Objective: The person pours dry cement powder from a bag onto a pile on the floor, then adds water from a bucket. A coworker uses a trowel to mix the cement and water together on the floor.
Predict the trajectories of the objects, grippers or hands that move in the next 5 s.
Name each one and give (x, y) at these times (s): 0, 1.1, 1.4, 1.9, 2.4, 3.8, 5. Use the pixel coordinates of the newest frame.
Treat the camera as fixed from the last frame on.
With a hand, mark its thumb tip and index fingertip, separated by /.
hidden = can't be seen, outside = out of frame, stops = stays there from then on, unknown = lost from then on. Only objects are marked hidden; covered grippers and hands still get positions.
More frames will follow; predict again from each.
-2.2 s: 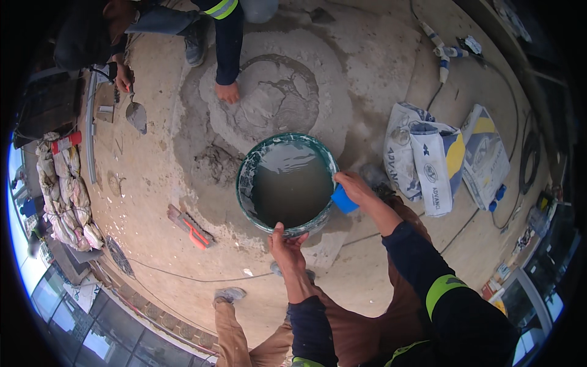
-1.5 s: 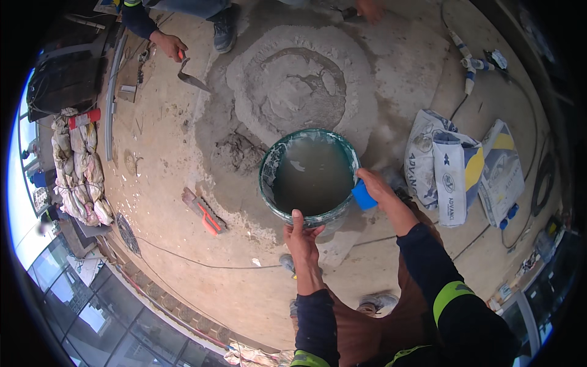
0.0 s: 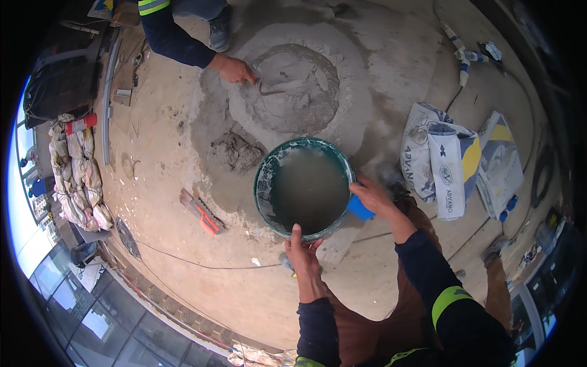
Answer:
green plastic bucket: (305, 189) (316, 225) (321, 229) (325, 230) (324, 231) (316, 238) (324, 231)
small blue plastic scoop: (360, 208) (363, 247) (366, 254) (369, 250) (369, 248) (349, 249) (374, 253)
left hand: (297, 227)/(297, 226) (319, 262)/(316, 253) (325, 263)/(321, 255) (325, 263)/(325, 260) (208, 202)/(193, 194) (323, 292)/(319, 286) (320, 266)/(326, 261)
right hand: (352, 188)/(354, 190) (358, 226)/(361, 211) (361, 234)/(363, 219) (362, 238)/(368, 221) (365, 232)/(367, 216) (345, 250)/(348, 238) (365, 233)/(372, 220)

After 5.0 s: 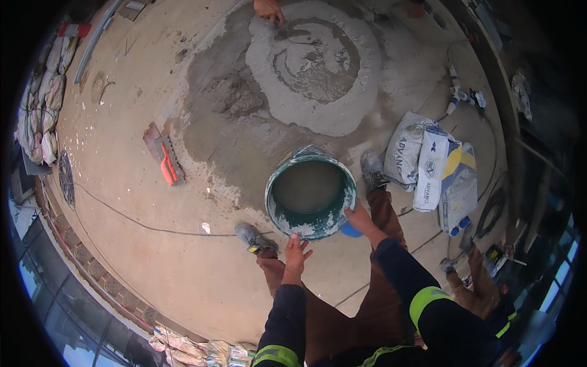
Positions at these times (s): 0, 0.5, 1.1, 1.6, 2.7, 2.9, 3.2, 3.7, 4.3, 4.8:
green plastic bucket: (310, 195) (309, 195) (307, 195) (308, 195) (315, 162) (316, 153) (320, 140) (323, 127) (324, 130) (321, 159)
small blue plastic scoop: (351, 229) (347, 230) (344, 230) (346, 229) (357, 204) (359, 195) (367, 182) (362, 162) (361, 173) (362, 207)
left hand: (295, 234)/(297, 233) (294, 233)/(295, 233) (292, 233)/(292, 234) (289, 232)/(292, 230) (294, 205)/(290, 205) (295, 192)/(292, 195) (298, 180)/(293, 179) (301, 145)/(295, 150) (304, 159)/(297, 160) (297, 203)/(289, 198)
right hand: (347, 208)/(353, 198) (343, 208)/(352, 198) (343, 208)/(353, 198) (343, 208)/(350, 200) (353, 178)/(352, 177) (357, 165)/(353, 170) (369, 152)/(353, 159) (367, 131)/(351, 142) (364, 144)/(352, 150) (358, 185)/(351, 184)

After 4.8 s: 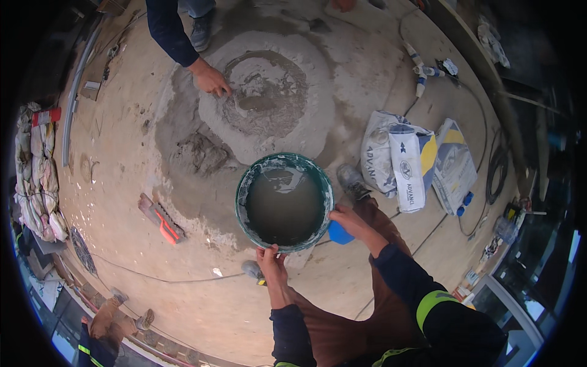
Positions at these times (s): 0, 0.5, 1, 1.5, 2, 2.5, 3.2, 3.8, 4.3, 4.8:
green plastic bucket: (283, 203) (288, 210) (281, 183) (274, 170) (280, 176) (290, 223) (289, 293) (351, 277) (368, 260) (369, 270)
small blue plastic scoop: (340, 232) (344, 233) (340, 202) (332, 183) (338, 192) (343, 261) (328, 321) (365, 307) (376, 293) (386, 293)
left hand: (275, 246)/(268, 242) (279, 250)/(274, 250) (270, 220)/(268, 221) (260, 197)/(261, 205) (269, 206)/(266, 209) (285, 264)/(280, 262) (281, 317)/(279, 312) (325, 296)/(324, 292) (344, 279)/(342, 272) (323, 296)/(313, 286)
right hand: (329, 213)/(326, 212) (333, 214)/(331, 217) (327, 175)/(324, 180) (318, 157)/(317, 165) (325, 171)/(326, 176) (337, 240)/(334, 235) (324, 305)/(324, 298) (367, 294)/(363, 288) (378, 280)/(375, 276) (388, 283)/(395, 276)

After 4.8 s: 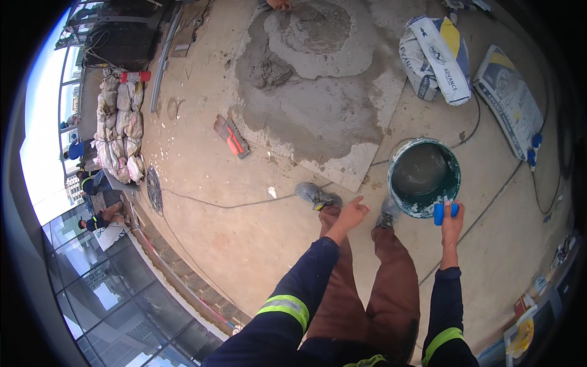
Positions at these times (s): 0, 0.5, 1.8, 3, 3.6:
small blue plastic scoop: (444, 213) (429, 174) stops
left hand: (367, 208)/(360, 198) (287, 304)/(290, 301) (291, 288)/(295, 286) (303, 237)/(302, 228) (335, 292)/(330, 282)
right hand: (448, 203)/(457, 201) (449, 242)/(450, 238) (455, 258)/(455, 254) (442, 315)/(438, 313) (489, 261)/(490, 248)

